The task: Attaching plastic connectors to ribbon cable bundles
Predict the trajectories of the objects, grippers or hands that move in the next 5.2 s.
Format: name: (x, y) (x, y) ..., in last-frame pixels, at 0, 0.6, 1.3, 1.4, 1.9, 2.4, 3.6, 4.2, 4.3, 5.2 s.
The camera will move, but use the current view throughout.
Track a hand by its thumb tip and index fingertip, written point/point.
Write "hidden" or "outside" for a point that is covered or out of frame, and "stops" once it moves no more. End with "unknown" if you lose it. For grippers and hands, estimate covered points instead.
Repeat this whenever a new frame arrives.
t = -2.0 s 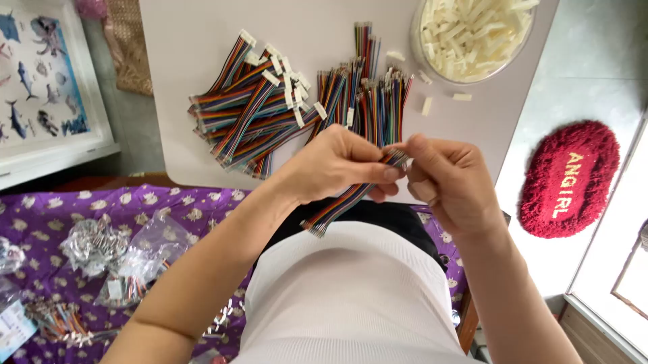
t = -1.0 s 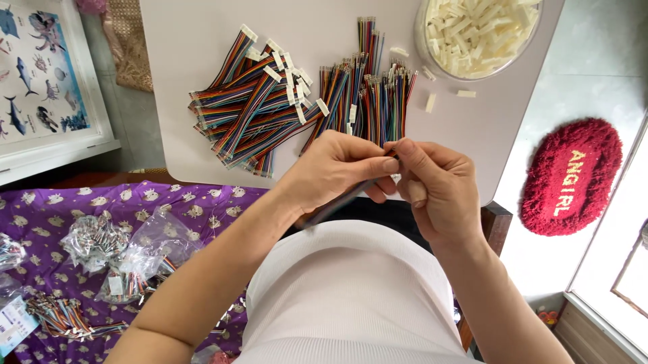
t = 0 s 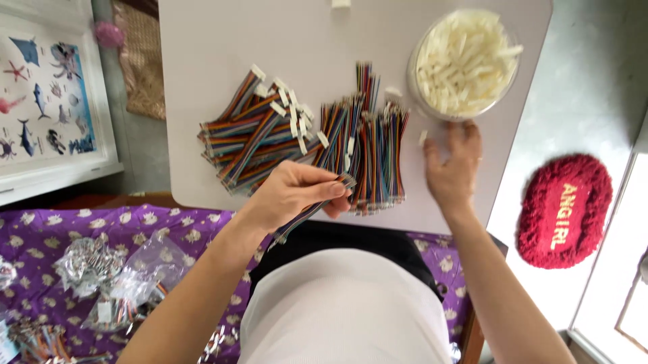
rainbow ribbon cable: (312, 209) (321, 200) (326, 189) (325, 189) (323, 198) (325, 200) (322, 203) (322, 204) (321, 206) (328, 192)
white plastic connector: (423, 138) (403, 150) (373, 169) (374, 166) (384, 186) (388, 190) (384, 195) (381, 185) stops
left hand: (342, 190)/(349, 196) (355, 185)/(361, 187) (377, 196)/(384, 195) (376, 195)/(382, 195) (368, 202)/(369, 205) (371, 202)/(374, 202) (367, 205)/(373, 208) (371, 198)/(372, 207) (367, 202)/(369, 208) (359, 199)/(355, 211)
right hand: (429, 140)/(449, 116) (403, 152)/(407, 145) (381, 180)/(365, 165) (377, 182)/(360, 166) (389, 194)/(377, 182) (389, 197)/(378, 183) (388, 200)/(377, 186) (380, 191)/(378, 180) (372, 196)/(371, 185) (378, 190)/(374, 183)

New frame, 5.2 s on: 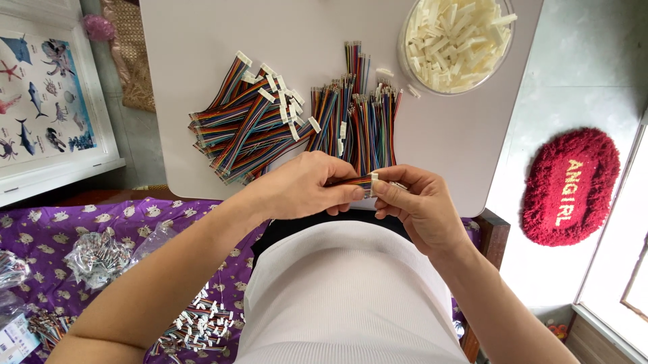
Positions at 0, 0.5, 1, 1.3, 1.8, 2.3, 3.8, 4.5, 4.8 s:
rainbow ribbon cable: (324, 188) (321, 187) (310, 186) (321, 200) (311, 184) (253, 141) stops
rainbow ribbon cable: hidden hidden hidden hidden hidden hidden (369, 134) (344, 193) (348, 202)
white plastic connector: (374, 183) (368, 180) (364, 181) (363, 190) (355, 175) (276, 101) stops
left hand: (356, 194)/(353, 207) (357, 187)/(356, 200) (358, 179)/(361, 181) (348, 183)/(355, 192) (338, 172)/(345, 177) (321, 146)/(323, 135) (383, 183)/(388, 182) (387, 153)/(389, 158) (390, 183)/(393, 183)
right hand: (377, 184)/(373, 176) (371, 182)/(367, 174) (365, 184)/(363, 175) (366, 193)/(362, 185) (371, 178)/(366, 177) (371, 183)/(384, 182) (379, 198)/(374, 187) (409, 163)/(395, 158) (393, 144)/(379, 158)

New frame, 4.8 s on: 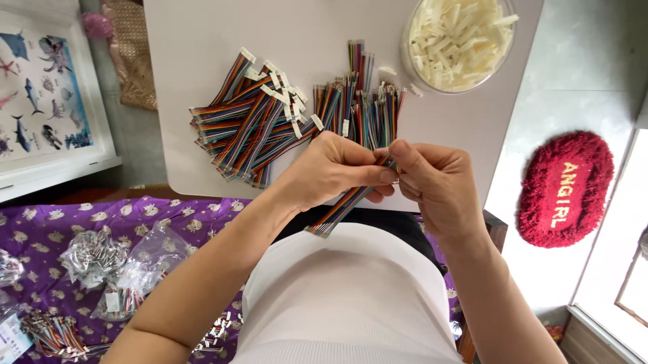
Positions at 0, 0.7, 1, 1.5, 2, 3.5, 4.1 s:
rainbow ribbon cable: (350, 198) (333, 199) (324, 201) (335, 178) (336, 178) (328, 187) (327, 204)
white plastic connector: hidden hidden hidden hidden hidden (387, 162) (373, 183)
left hand: (392, 180)/(394, 180) (374, 180)/(376, 176) (369, 179)/(372, 180) (375, 159)/(380, 160) (370, 157)/(377, 161) (361, 165)/(367, 165) (371, 210)/(378, 208)
right hand: (395, 141)/(381, 155) (379, 138)/(397, 181) (379, 147)/(370, 164) (400, 143)/(395, 175) (393, 144)/(384, 170) (384, 176)/(381, 133) (375, 189)/(371, 160)

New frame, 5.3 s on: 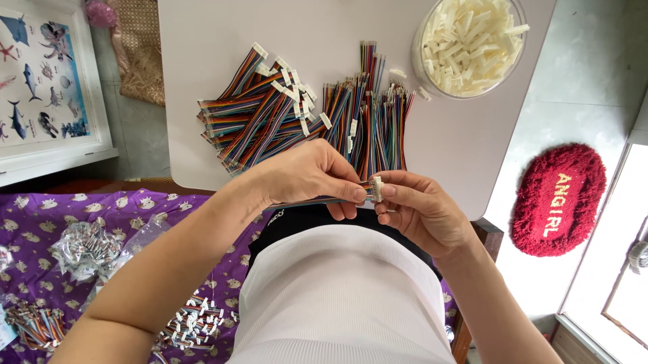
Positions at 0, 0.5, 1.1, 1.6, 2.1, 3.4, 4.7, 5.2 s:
rainbow ribbon cable: (322, 199) (322, 198) (322, 195) (325, 195) (328, 190) hidden (272, 134) (272, 134)
rainbow ribbon cable: hidden hidden hidden hidden hidden hidden (368, 121) (356, 143)
handful of white plastic connectors: hidden hidden hidden hidden hidden (469, 45) (411, 210) (404, 200)
left hand: (367, 202)/(366, 204) (364, 198)/(366, 199) (366, 197)/(369, 201) (359, 198)/(363, 206) (373, 188)/(364, 205) (314, 127)/(313, 110) (373, 156)/(371, 153) (360, 109)/(372, 115)
right hand: (387, 189)/(373, 179) (385, 193)/(376, 183) (376, 189)/(374, 181) (376, 194)/(373, 186) (378, 184)/(376, 177) (439, 37)/(453, 47) (382, 181)/(374, 181) (365, 197)/(367, 197)

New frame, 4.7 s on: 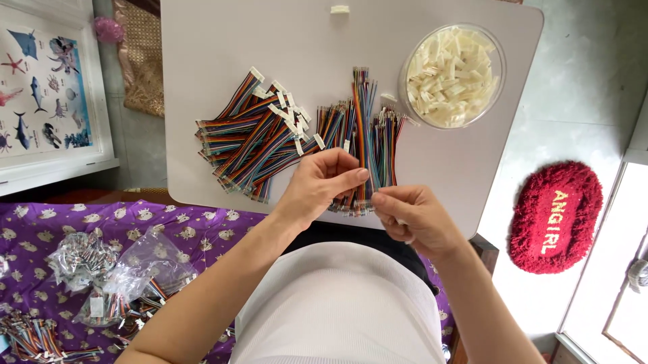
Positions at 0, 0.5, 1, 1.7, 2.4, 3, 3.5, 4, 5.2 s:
rainbow ribbon cable: (363, 142) (351, 163) (348, 210) (348, 202) (344, 215) (343, 212) (341, 213) stops
handful of white plastic connectors: (405, 227) (397, 218) (415, 205) (416, 213) (410, 213) (409, 216) (401, 214) (402, 216) (402, 221)
left hand: (367, 176)/(365, 173) (355, 132)/(367, 137) (389, 193)/(391, 191) (383, 186)/(385, 186) (384, 194)/(385, 194) (379, 188)/(381, 188) (375, 192)/(377, 192) (378, 197)/(381, 199) (377, 191)/(382, 194)
right hand: (376, 199)/(369, 198) (360, 215)/(361, 214) (397, 163)/(401, 193) (401, 169)/(391, 173) (396, 168)/(386, 172) (397, 161)/(390, 182) (389, 168)/(372, 180) (384, 162)/(374, 173) (395, 165)/(381, 188)

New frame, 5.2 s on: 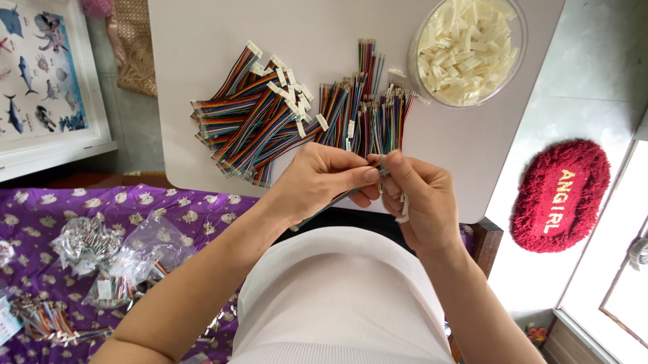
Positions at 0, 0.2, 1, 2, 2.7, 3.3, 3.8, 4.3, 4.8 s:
rainbow ribbon cable: (336, 200) (329, 197) (336, 200) (320, 198) (320, 193) (320, 191) (321, 191) (326, 189) (332, 193)
handful of white plastic connectors: (403, 206) (400, 182) (395, 197) (420, 213) (421, 212) (415, 200) (406, 193) (410, 198) (414, 201)
white plastic connector: hidden hidden (387, 162) (381, 185) (381, 182) (380, 182) (373, 184) (376, 186) (381, 182)
left hand: (377, 175)/(382, 178) (368, 173)/(374, 176) (375, 187)/(381, 189) (366, 200)/(366, 202) (368, 192)/(368, 194) (371, 193)/(369, 199) (364, 188)/(365, 199) (361, 175)/(365, 182) (369, 178)/(374, 187)
right hand: (396, 147)/(381, 172) (421, 149)/(379, 133) (384, 162)/(364, 142) (387, 191)/(373, 171) (390, 186)/(379, 169) (384, 188)/(377, 173) (369, 185)/(370, 172) (378, 189)/(373, 174) (383, 188)/(378, 173)

